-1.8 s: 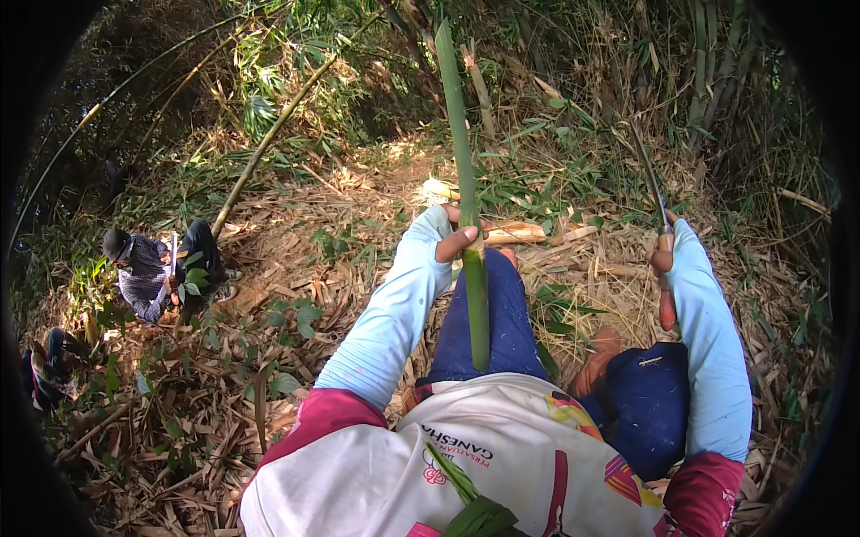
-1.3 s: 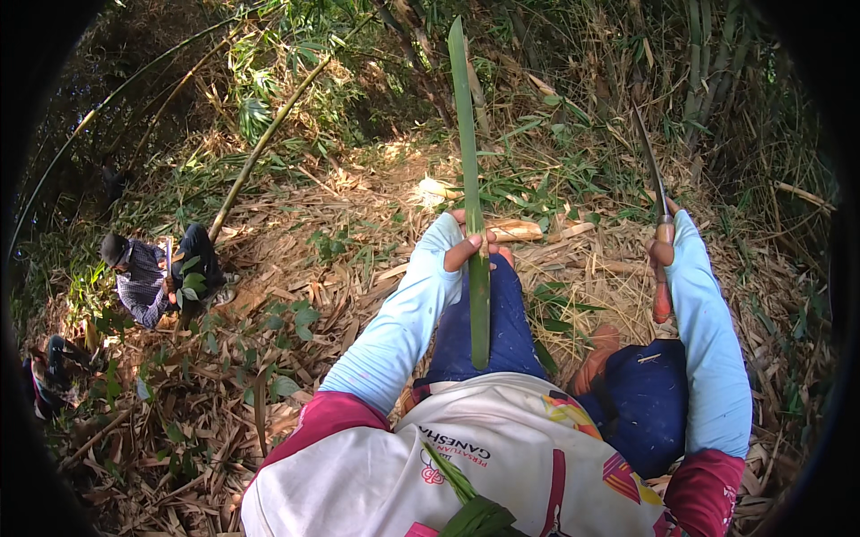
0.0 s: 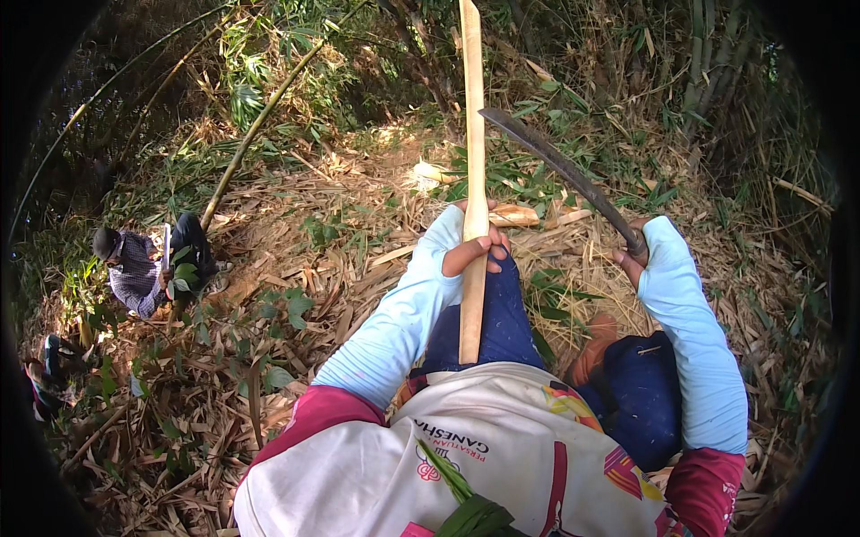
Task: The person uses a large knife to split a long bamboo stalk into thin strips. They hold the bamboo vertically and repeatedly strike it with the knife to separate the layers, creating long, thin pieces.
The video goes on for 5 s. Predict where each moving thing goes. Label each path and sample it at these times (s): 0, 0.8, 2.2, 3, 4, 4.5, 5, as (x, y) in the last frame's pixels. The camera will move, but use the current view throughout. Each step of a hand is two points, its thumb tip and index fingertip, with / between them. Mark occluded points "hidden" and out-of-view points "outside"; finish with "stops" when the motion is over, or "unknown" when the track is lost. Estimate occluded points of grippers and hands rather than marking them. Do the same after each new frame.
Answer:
long flat bamboo strip: (476, 181) (513, 192) (580, 209) (575, 221) (619, 244) (613, 220) (607, 194)
machete with orange handle: (580, 183) (494, 253) (518, 263) (509, 272) (526, 324) (528, 275) (535, 221)
left hand: (490, 239)/(487, 202) (535, 287)/(520, 226) (595, 306)/(571, 249) (598, 312)/(556, 249) (612, 303)/(597, 272) (604, 290)/(602, 246) (609, 258)/(589, 234)
right hand: (622, 254)/(634, 234) (587, 281)/(586, 270) (617, 273)/(617, 266) (613, 278)/(611, 264) (616, 265)/(619, 249) (621, 265)/(623, 246) (630, 252)/(625, 224)

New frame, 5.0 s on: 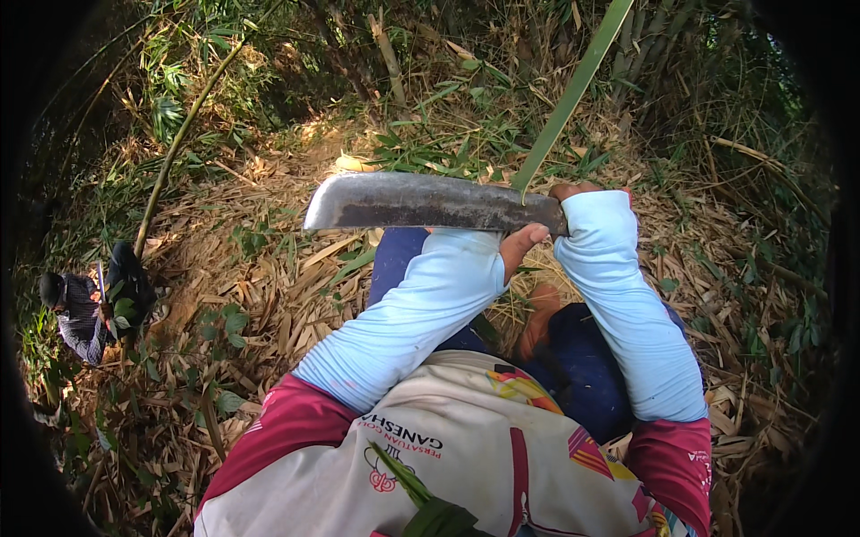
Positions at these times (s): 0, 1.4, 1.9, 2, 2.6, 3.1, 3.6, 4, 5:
long flat bamboo strip: (529, 168) (463, 170) (460, 155) (470, 151) (530, 165) (559, 173) (564, 185) stops
machete with orange handle: (454, 204) (698, 129) (707, 98) (697, 98) (452, 229) (456, 251) (456, 260) (453, 251) (449, 264)
left hand: (538, 234)/(513, 211) (467, 210)/(484, 196) (471, 175)/(492, 156) (483, 176)/(503, 151) (577, 288)/(517, 149) (620, 313)/(523, 142) (646, 293)/(535, 162) (624, 285)/(536, 172) (618, 301)/(506, 128)
right hand: (562, 225)/(553, 197) (684, 181)/(700, 176) (662, 136)/(676, 134) (650, 135)/(664, 129) (573, 237)/(572, 215) (592, 242)/(592, 216) (584, 239)/(594, 219) (590, 237)/(599, 216) (578, 247)/(584, 222)

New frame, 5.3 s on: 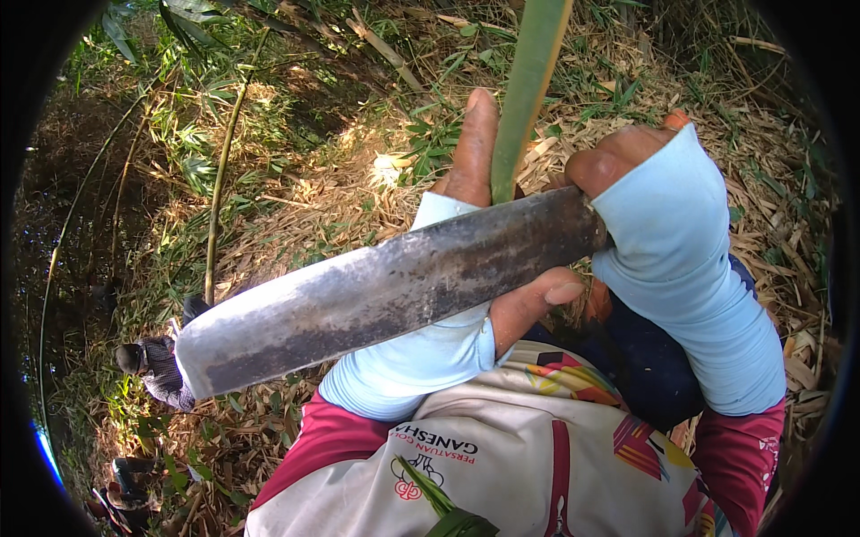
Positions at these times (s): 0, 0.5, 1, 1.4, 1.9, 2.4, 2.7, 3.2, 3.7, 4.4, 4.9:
long flat bamboo strip: (508, 161) (512, 160) (510, 163) (523, 163) (524, 160) (526, 156) (524, 147) (524, 139) (535, 150) (478, 143) (485, 149)
machete with orange handle: (425, 278) (425, 278) (425, 287) (425, 283) (425, 285) (426, 271) (432, 247) (438, 222) outside (431, 86) (424, 240)
left hand: (607, 303)/(440, 104) (620, 294)/(471, 104) (604, 307)/(467, 116) (616, 309)/(478, 106) (615, 313)/(496, 116) (607, 309)/(505, 142) (591, 255)/(533, 162) (576, 230)/(540, 179) (539, 256)/(513, 212) (490, 188)/(507, 146) (533, 258)/(501, 149)
right hand: (582, 217)/(580, 185) (586, 214)/(587, 188) (576, 225)/(577, 194) (580, 220)/(581, 192) (575, 234)/(575, 191) (578, 212)/(583, 183) (583, 199)/(590, 171) (590, 172)/(590, 156) (686, 40)/(699, 23) (594, 154)/(593, 123) (561, 209)/(549, 191)

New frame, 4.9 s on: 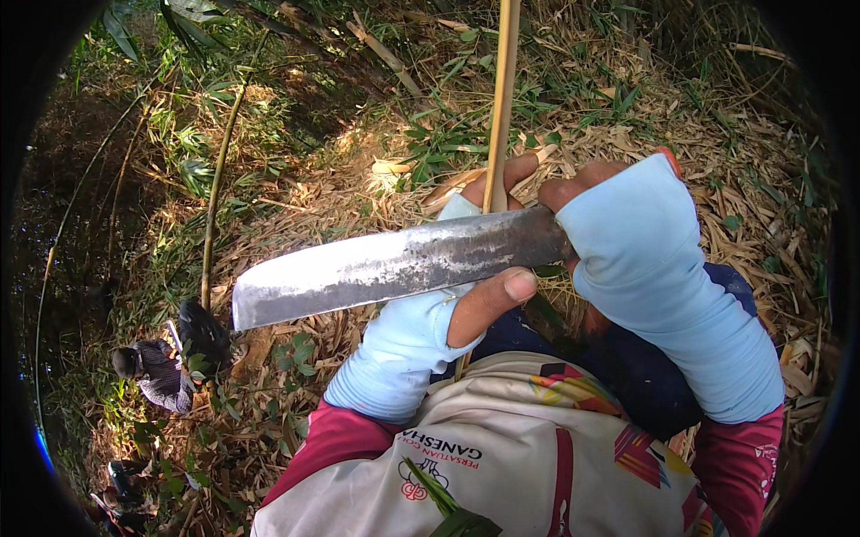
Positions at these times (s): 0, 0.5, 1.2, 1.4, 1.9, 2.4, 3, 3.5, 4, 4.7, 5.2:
long flat bamboo strip: (496, 168) (501, 168) (500, 172) (504, 171) (516, 177) (515, 188) (498, 138) (506, 146) (515, 148) (514, 153) (524, 189)
machete with orange handle: (430, 258) (430, 264) (428, 258) (441, 249) (472, 149) (720, 19) (450, 185) (438, 236) (440, 236) (455, 223) (503, 74)
left hand: (545, 283)/(510, 166) (554, 284)/(506, 161) (559, 268)/(531, 202) (552, 250)/(530, 209) (554, 261)/(537, 225) (524, 277)/(526, 235) (527, 219)/(523, 157) (555, 253)/(503, 144) (562, 249)/(518, 160) (554, 226)/(531, 203) (544, 250)/(524, 235)
right hand: (570, 228)/(558, 210) (573, 216)/(565, 197) (574, 211)/(564, 192) (575, 198)/(569, 181) (618, 144)/(613, 130) (713, 69)/(725, 57) (592, 202)/(577, 177) (574, 215)/(565, 196) (578, 208)/(568, 191) (582, 196)/(577, 174) (637, 127)/(631, 115)

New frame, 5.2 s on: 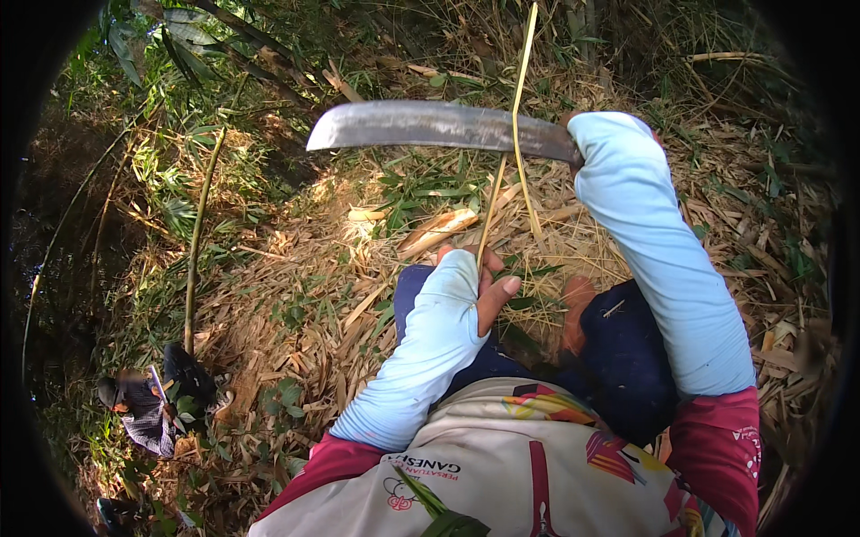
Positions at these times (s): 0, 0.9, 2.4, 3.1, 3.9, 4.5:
long flat bamboo strip: (486, 228) (462, 199) (469, 206) (467, 205) (469, 203) (460, 193)
machete with orange handle: (464, 128) (470, 92) (414, 280) (416, 268) (417, 251) (428, 225)
left hand: (508, 280)/(490, 269) (469, 233)/(485, 217) (502, 282)/(497, 241) (504, 269)/(486, 245) (495, 252)/(482, 235) (492, 238)/(479, 216)
right hand: (584, 161)/(578, 151) (562, 175)/(566, 149) (525, 249)/(518, 241) (524, 241)/(520, 228) (516, 229)/(521, 220) (527, 209)/(524, 205)

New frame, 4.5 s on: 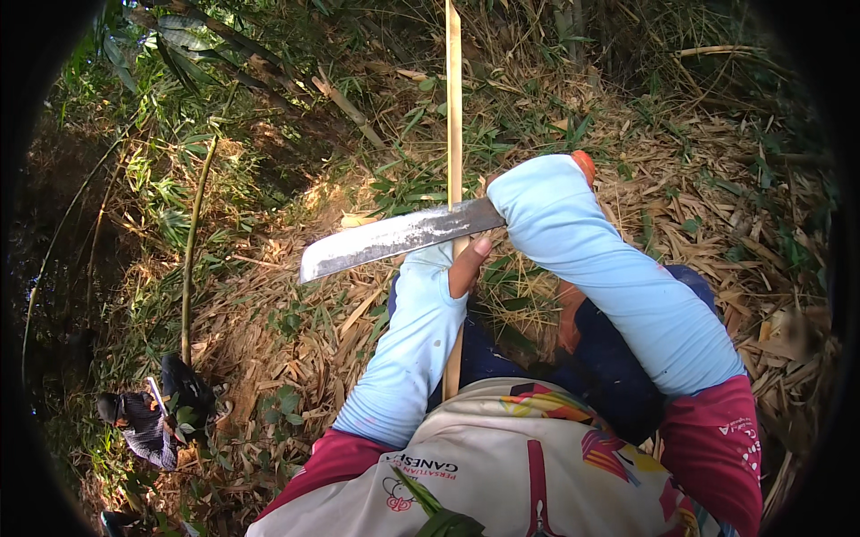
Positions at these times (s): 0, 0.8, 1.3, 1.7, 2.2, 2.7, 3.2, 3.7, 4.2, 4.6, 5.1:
long flat bamboo strip: (454, 196) (482, 204) (434, 204) (433, 204) (459, 203) (463, 207) (463, 209) (471, 200) (458, 240) (433, 259) (426, 208)
machete with orange handle: (423, 228) (664, 52) (576, 54) (407, 254) (409, 287) (412, 293) (415, 269) (432, 239) (450, 166) (612, 67) (439, 88)
left hand: (487, 240)/(474, 218) (483, 242)/(498, 220) (419, 226)/(466, 198) (430, 232)/(460, 232) (479, 272)/(472, 223) (507, 285)/(483, 242) (498, 264)/(475, 236) (507, 252)/(479, 215) (469, 280)/(465, 276) (438, 303)/(455, 291) (428, 250)/(448, 205)
right hand: (521, 211)/(518, 206) (664, 109)/(669, 88) (574, 132)/(582, 71) (534, 241)/(526, 225) (531, 262)/(524, 242) (529, 259)/(527, 243) (524, 232)/(527, 222) (534, 207)/(534, 198) (555, 182)/(548, 178) (636, 124)/(644, 117) (542, 175)/(545, 146)

